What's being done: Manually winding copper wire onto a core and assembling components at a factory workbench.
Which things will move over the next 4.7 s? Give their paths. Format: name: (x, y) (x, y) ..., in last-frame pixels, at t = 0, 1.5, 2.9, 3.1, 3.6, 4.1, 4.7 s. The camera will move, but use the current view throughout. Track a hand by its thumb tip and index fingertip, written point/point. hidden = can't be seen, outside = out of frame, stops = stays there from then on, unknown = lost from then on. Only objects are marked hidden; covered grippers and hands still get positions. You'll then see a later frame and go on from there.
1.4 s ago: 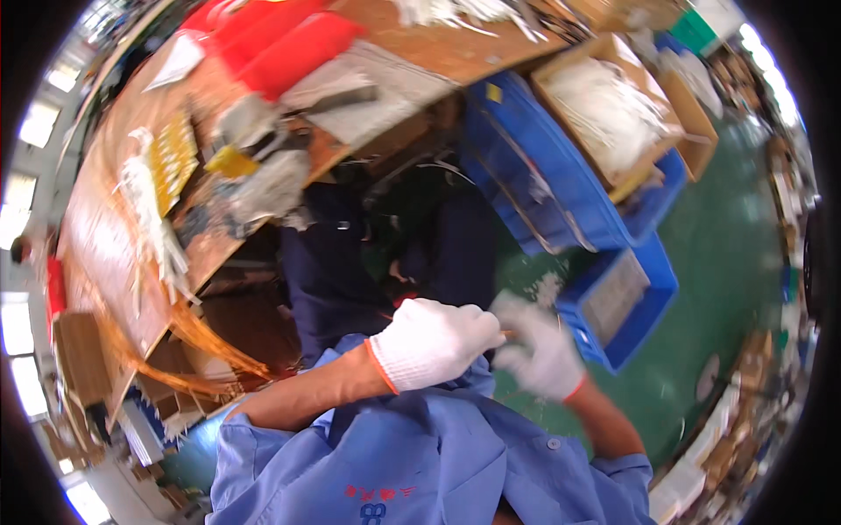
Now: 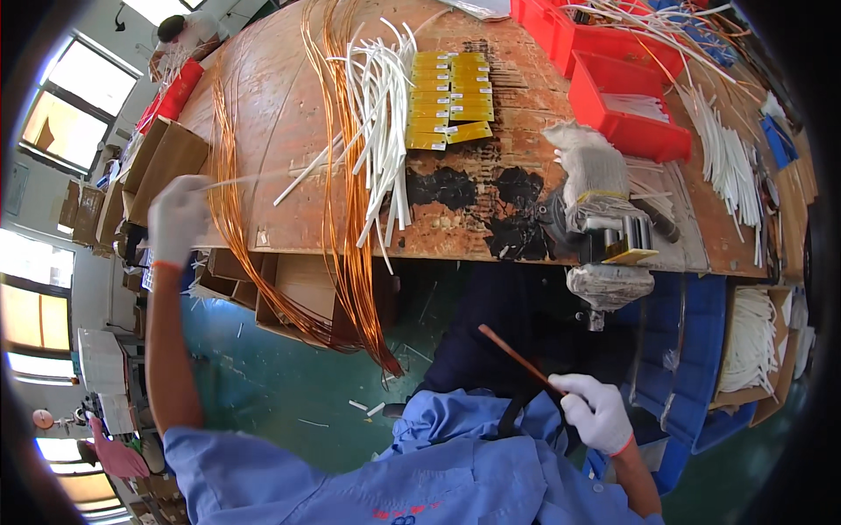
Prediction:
copper wire strand bundle: (528, 366) (632, 481) (610, 419) (606, 419) (596, 427) stops
white insulating sleeve: (260, 176) hidden (588, 405) (584, 405) (568, 413) (560, 340) (562, 420)
left hand: (197, 194)/(202, 183) (626, 423)/(608, 421) (585, 409)/(606, 394) (585, 411)/(600, 391) (557, 415)/(595, 397) (556, 419)/(589, 406) (554, 428)/(588, 412)
right hand: (564, 400)/(557, 382) (614, 440)/(615, 434) (613, 433)/(613, 422) (610, 434)/(611, 425) (603, 438)/(603, 435) (597, 442)/(597, 436) (603, 440)/(592, 437)

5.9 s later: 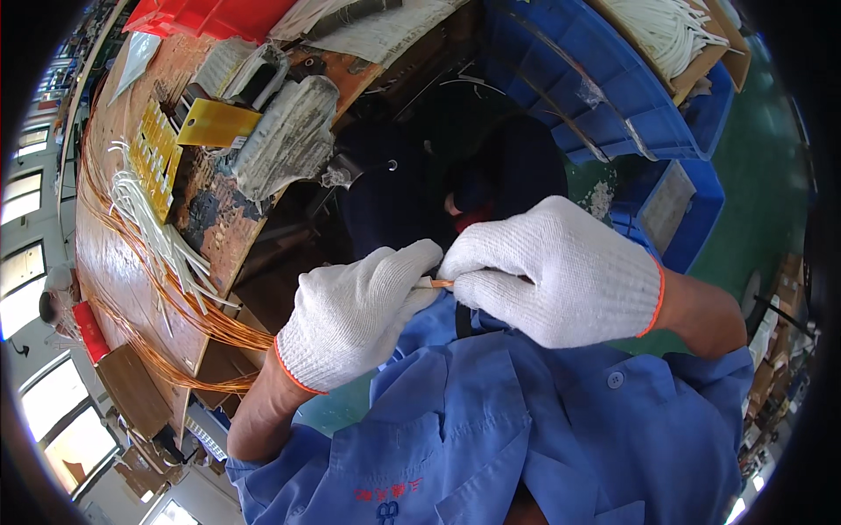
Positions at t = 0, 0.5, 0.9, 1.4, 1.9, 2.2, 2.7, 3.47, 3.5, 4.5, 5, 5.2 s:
copper wire strand bundle: (443, 283) (450, 304) (439, 291) (434, 290) (446, 300) (442, 275) (473, 274) (523, 244) (529, 240) (336, 268) (318, 274) (209, 100)
white insulating sleeve: (423, 282) (436, 307) (411, 292) (399, 291) (425, 304) (390, 285) (349, 261) (390, 235) (388, 235) (416, 207) (315, 283) (215, 161)
left hand: (434, 291)/(432, 250) (442, 324)/(441, 306) (406, 301)/(399, 292) (395, 296)/(394, 287) (419, 313)/(425, 291) (400, 299)/(394, 293) (438, 279)/(438, 273) (493, 251)/(484, 247) (493, 250)/(485, 245) (487, 253)/(488, 246) (311, 323)/(304, 319) (215, 195)/(225, 190)
right hand: (473, 287)/(468, 282) (464, 308)/(453, 267) (475, 303)/(483, 282) (485, 291)/(459, 261) (477, 303)/(484, 292) (470, 286)/(472, 273) (496, 279)/(492, 277) (531, 244)/(526, 242) (538, 244)/(532, 241) (583, 237)/(573, 237) (362, 223)/(269, 226) (225, 50)/(204, 57)

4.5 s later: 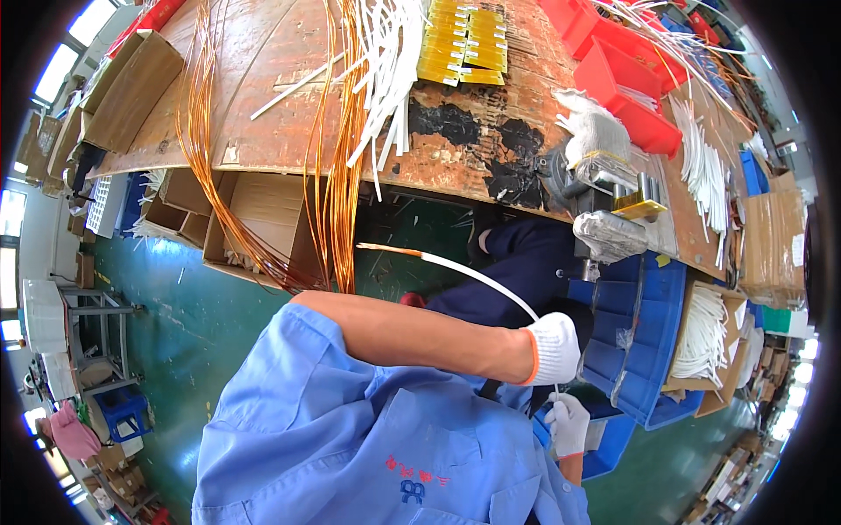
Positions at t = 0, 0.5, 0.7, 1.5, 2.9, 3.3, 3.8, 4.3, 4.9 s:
copper wire strand bundle: (392, 249) (605, 321) (641, 184) (600, 206) (639, 236) (645, 232) (593, 206) (591, 214) (611, 241)
white insulating sleeve: (506, 291) (575, 337) (588, 203) (546, 303) (548, 303) (552, 305) (553, 311) (553, 320) (547, 318)
translucent white cable tie: hidden hidden hidden hidden (646, 103) (706, 152) (679, 194) (627, 257) (610, 281)
left hand: (540, 365)/(542, 362) (566, 332)/(560, 324) (590, 206)/(583, 205) (583, 231)/(594, 204) (571, 228)/(589, 204) (582, 227)/(591, 197) (589, 238)/(597, 196) (595, 235)/(598, 199) (597, 225)/(596, 190)
right hand: (558, 404)/(551, 399) (627, 324)/(622, 283) (666, 190)/(660, 171) (637, 235)/(635, 214) (676, 123)/(678, 117) (755, 212)/(750, 201) (684, 235)/(686, 208) (642, 230)/(663, 169) (607, 294)/(617, 283)

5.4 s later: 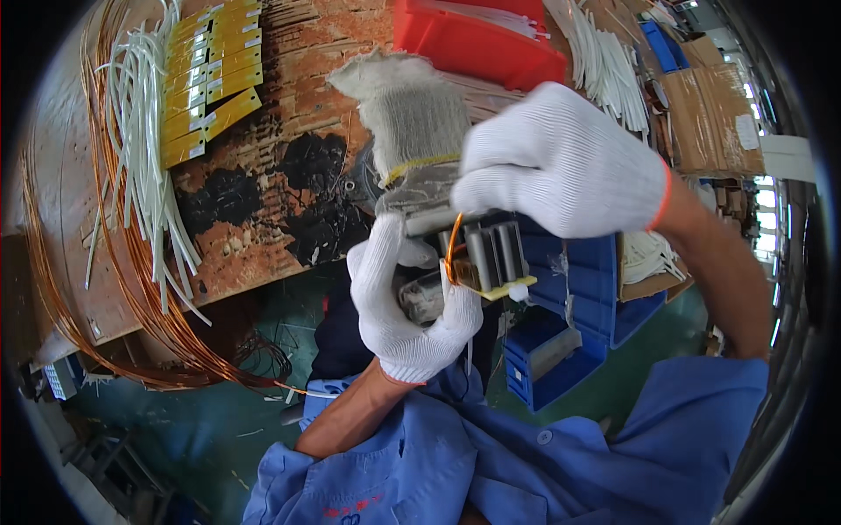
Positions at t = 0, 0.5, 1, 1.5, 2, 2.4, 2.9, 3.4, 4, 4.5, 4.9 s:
copper wire strand bundle: (453, 239) (453, 287) (510, 290) (487, 262) (479, 250) (472, 273) (461, 304) (505, 313) (510, 306) (458, 249) (449, 310)
white insulating sleeve: (328, 395) (384, 392) (434, 386) (432, 393) (439, 280) stops
left hand: (478, 280)/(391, 221) (454, 256)/(431, 213) (459, 255)/(458, 211) (455, 258)/(451, 210) (439, 245)/(446, 211) (504, 265)/(461, 224) (504, 262)/(458, 214) (521, 271)/(474, 212) (523, 271)/(479, 210) (503, 256)/(467, 221) (506, 257)/(458, 207)
right hand: (473, 209)/(475, 199) (449, 383)/(458, 366) (522, 358)/(530, 348) (525, 243)/(517, 231) (528, 249)/(542, 243) (452, 314)/(449, 285) (473, 392)/(483, 366) (525, 401)/(536, 380) (530, 381)/(544, 343) (537, 193)/(534, 215) (467, 388)/(474, 369)

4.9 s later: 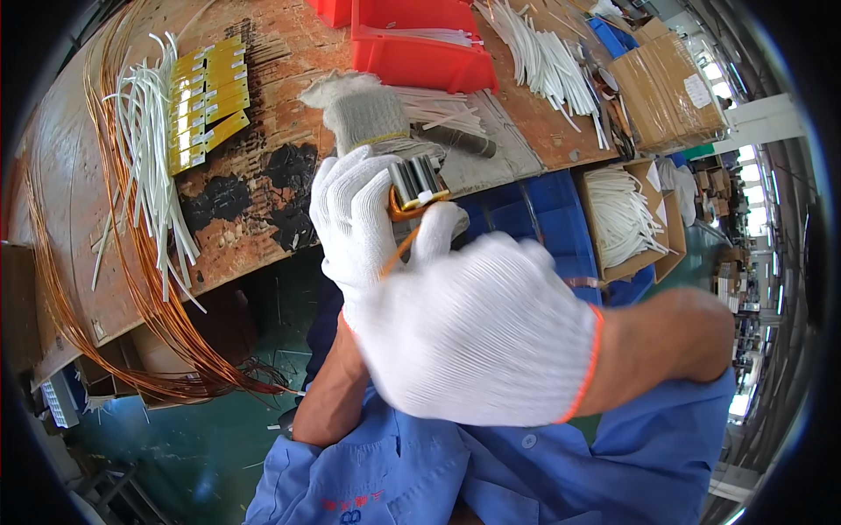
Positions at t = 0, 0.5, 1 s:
copper wire strand bundle: (401, 243) (480, 208) (405, 200)
right hand: (426, 317)/(430, 297) (497, 246)/(501, 240) (404, 162)/(431, 170)

